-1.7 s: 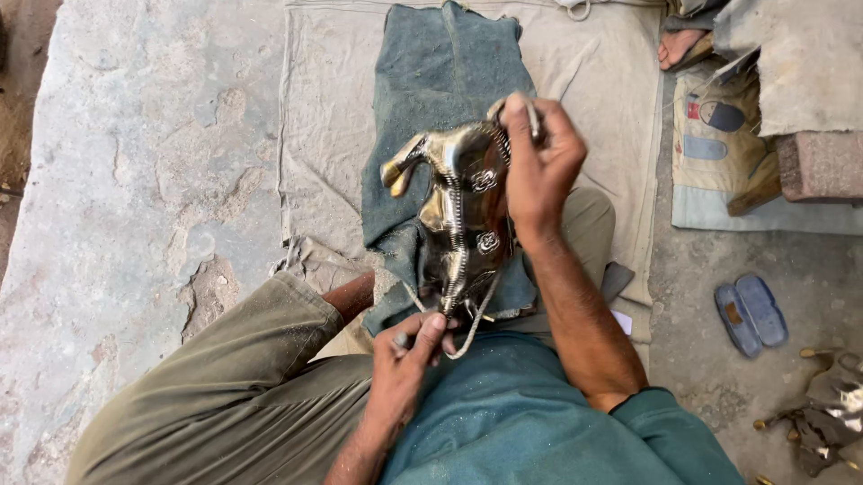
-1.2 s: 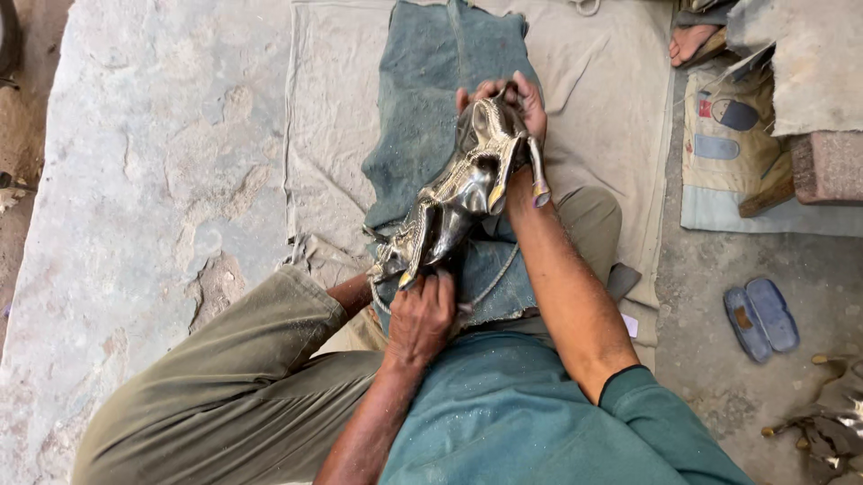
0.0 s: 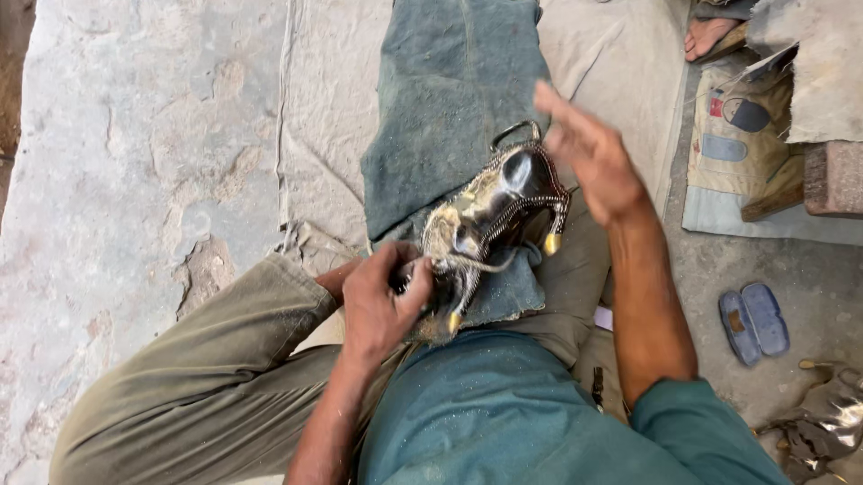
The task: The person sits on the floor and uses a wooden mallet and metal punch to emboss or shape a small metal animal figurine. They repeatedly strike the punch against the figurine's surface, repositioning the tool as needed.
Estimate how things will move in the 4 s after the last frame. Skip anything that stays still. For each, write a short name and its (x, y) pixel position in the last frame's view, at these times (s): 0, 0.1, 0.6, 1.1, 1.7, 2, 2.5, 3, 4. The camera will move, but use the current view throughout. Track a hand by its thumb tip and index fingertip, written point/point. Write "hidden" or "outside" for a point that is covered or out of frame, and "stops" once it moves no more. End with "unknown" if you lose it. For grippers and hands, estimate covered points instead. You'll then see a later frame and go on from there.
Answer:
shiny metal bull figurine: (483, 218) (483, 219) (463, 226) (456, 198) stops
wooden mallet stick: hidden hidden hidden hidden (603, 216) (598, 215) (580, 203) (523, 106) (485, 87)
metal punch: hidden hidden hidden (395, 198) (465, 193) (479, 207) (460, 190) (419, 186) (429, 190)
left hand: (421, 268)/(412, 262) (430, 274)/(415, 265) (450, 307)/(428, 297) (410, 226)/(414, 215) (456, 227)/(478, 183) (456, 226)/(496, 191) (453, 216)/(474, 180) (436, 211)/(418, 176) (445, 213)/(427, 180)
right hand: (536, 124)/(531, 76) (523, 194)/(551, 132) (493, 191)/(509, 143) (483, 233)/(484, 204) (575, 203)/(591, 195) (568, 269)/(585, 250) (609, 242)/(619, 226) (576, 155)/(583, 125) (565, 139)/(567, 110)

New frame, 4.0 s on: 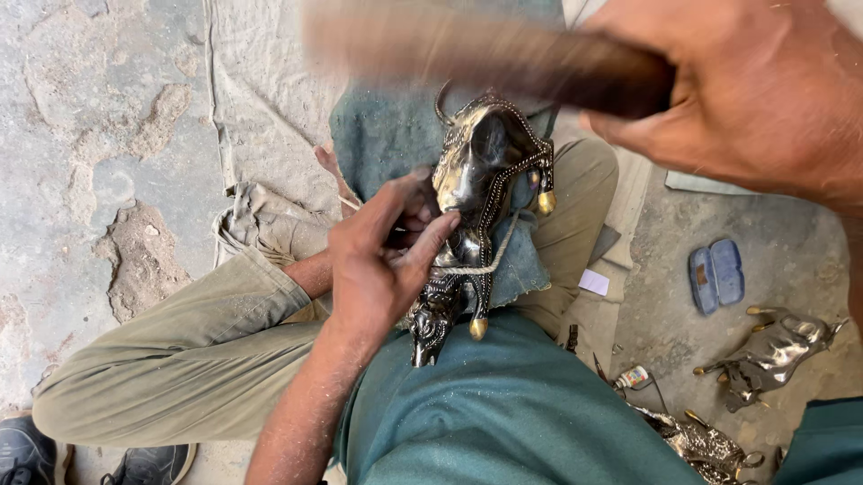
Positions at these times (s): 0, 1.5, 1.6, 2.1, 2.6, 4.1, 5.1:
wooden mallet stick: (506, 57) (763, 205) (785, 196) (482, 62) (518, 81) (629, 249) (803, 234)
metal punch: (430, 193) (418, 201) (411, 200) (409, 193) (439, 185) (486, 267) (450, 204)
left hand: (452, 223)/(428, 181) (443, 229)/(417, 175) (440, 226)/(410, 187) (442, 216)/(402, 178) (458, 222)/(433, 178) (463, 283)/(497, 254) (448, 246)/(459, 183)
right hand: (610, 135)/(614, 95) (702, 221)/(736, 198) (702, 217)/(753, 154) (620, 89)/(578, 26) (622, 120)/(594, 76) (672, 270)/(694, 243) (692, 276)/(743, 247)

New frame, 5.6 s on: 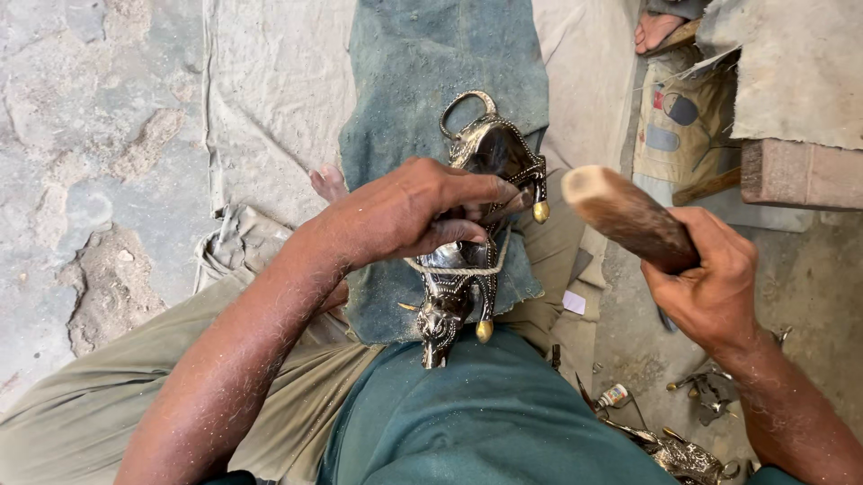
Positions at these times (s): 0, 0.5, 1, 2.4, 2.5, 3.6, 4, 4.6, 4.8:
wooden mallet stick: (634, 222) (623, 222) (577, 180) (568, 61) (505, 166) (600, 136) (615, 125) (683, 127) (686, 127)
metal punch: (507, 207) (483, 222) (448, 208) (405, 233) (414, 239) (410, 207) (442, 190) (484, 177) (485, 173)
left hand: (490, 237)/(518, 194) (468, 251)/(489, 211) (452, 240)/(453, 194) (436, 239)/(410, 236) (438, 241)/(414, 244) (432, 229)/(419, 219) (457, 219)/(446, 183) (486, 211)/(484, 162) (487, 212)/(484, 161)
right hand: (653, 249)/(665, 219) (646, 247)/(657, 218) (651, 198)/(638, 157) (513, 121)/(492, 64) (596, 140)/(557, 99) (607, 210)/(623, 161) (610, 207)/(629, 159) (635, 211)/(647, 165) (636, 216)/(647, 170)

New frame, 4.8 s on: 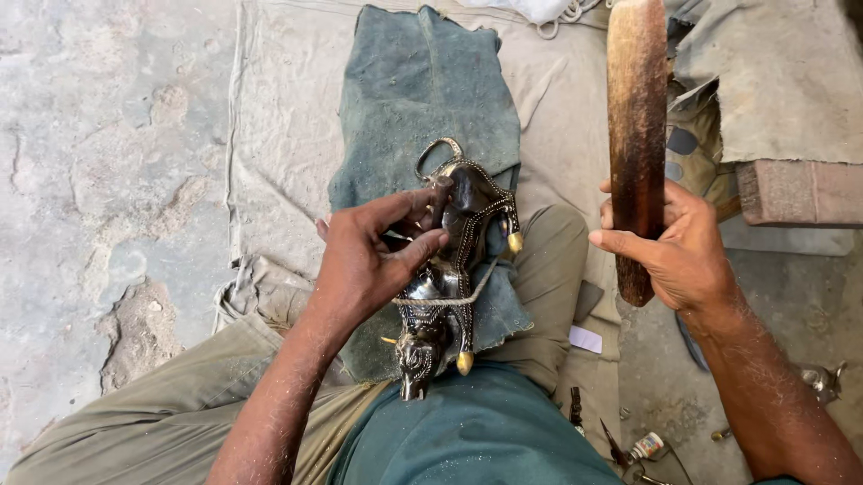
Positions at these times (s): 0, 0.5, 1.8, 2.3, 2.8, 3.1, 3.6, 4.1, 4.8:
wooden mallet stick: (636, 148) (643, 170) (585, 226) (369, 266) (610, 214) (586, 256) (609, 239) (632, 165) (551, 182)
metal punch: (438, 205) (440, 208) (454, 220) (447, 221) (439, 221) (456, 219) (463, 233) (425, 220) hidden
left hand: (442, 240)/(437, 194) (442, 241)/(440, 200) (436, 252)/(455, 213) (398, 263)/(402, 227) (435, 253)/(449, 207) (445, 249)/(460, 211) (446, 257)/(465, 225) (424, 250)/(430, 212) outside
right hand: (602, 238)/(608, 193) (599, 254)/(618, 202) (557, 275)/(568, 239) (405, 215)/(406, 189) (558, 300)/(565, 251) (552, 310)/(561, 285) (566, 319)/(575, 294) (569, 228)/(588, 203) (515, 223)/(520, 227)

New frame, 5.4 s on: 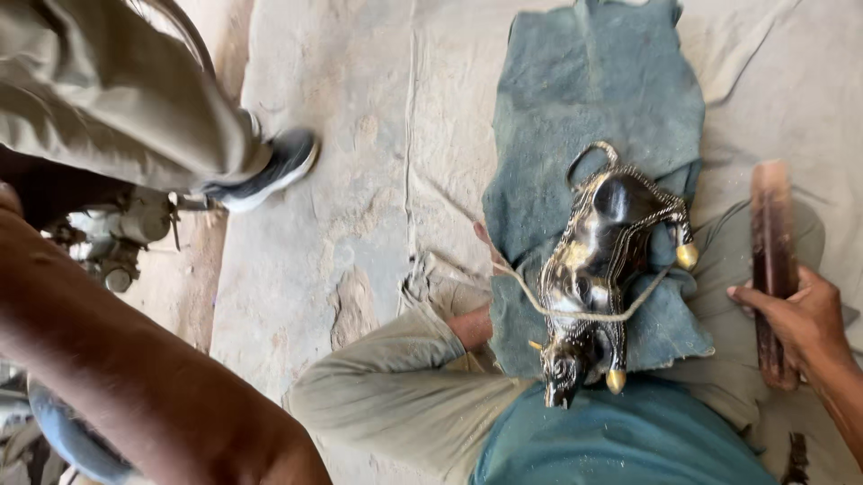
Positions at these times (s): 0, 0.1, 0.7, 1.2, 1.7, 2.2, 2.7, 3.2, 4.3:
wooden mallet stick: (774, 267) (771, 268) (767, 268) (773, 271) (781, 266) (836, 229) (862, 96) (679, 128) (651, 76)
metal punch: hidden hidden hidden hidden (505, 204) (556, 221) (581, 222) (580, 226) (563, 238)
left hand: (86, 66)/(64, 60) (43, 36)/(18, 31) (151, 49)/(122, 38) (330, 80)/(303, 64) (518, 209)/(522, 180) (572, 251)/(565, 247) (594, 255)/(591, 216) (594, 260)/(587, 223) (588, 265)/(566, 247)
right hand: (720, 276)/(746, 267) (717, 279)/(745, 273) (714, 278)/(748, 257) (721, 281)/(748, 265) (724, 276)/(749, 257) (808, 280)/(822, 207) (807, 226)/(806, 151) (775, 159)/(734, 113) (702, 137)/(682, 66)

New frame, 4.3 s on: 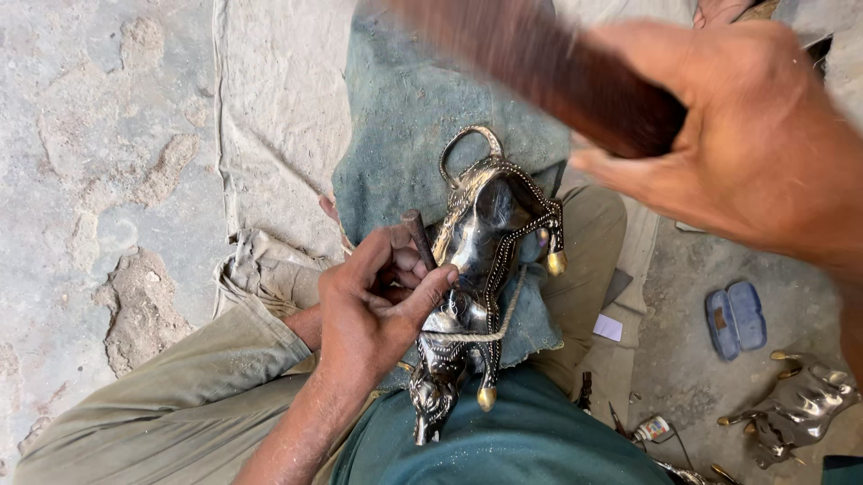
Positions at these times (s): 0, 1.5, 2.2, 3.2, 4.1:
wooden mallet stick: (539, 67) (494, 122) (545, 105) (609, 292) (618, 317)
metal punch: (422, 244) (422, 239) (449, 230) (536, 280) (528, 300)
left hand: (449, 276)/(425, 254) (456, 266)/(426, 262) (471, 269)/(439, 254) (513, 313)/(549, 272) (505, 319)/(532, 290)
right hand: (583, 155)/(574, 64) (619, 168)/(575, 114) (617, 174)/(567, 85) (608, 341)/(632, 297) (614, 355)/(640, 315)

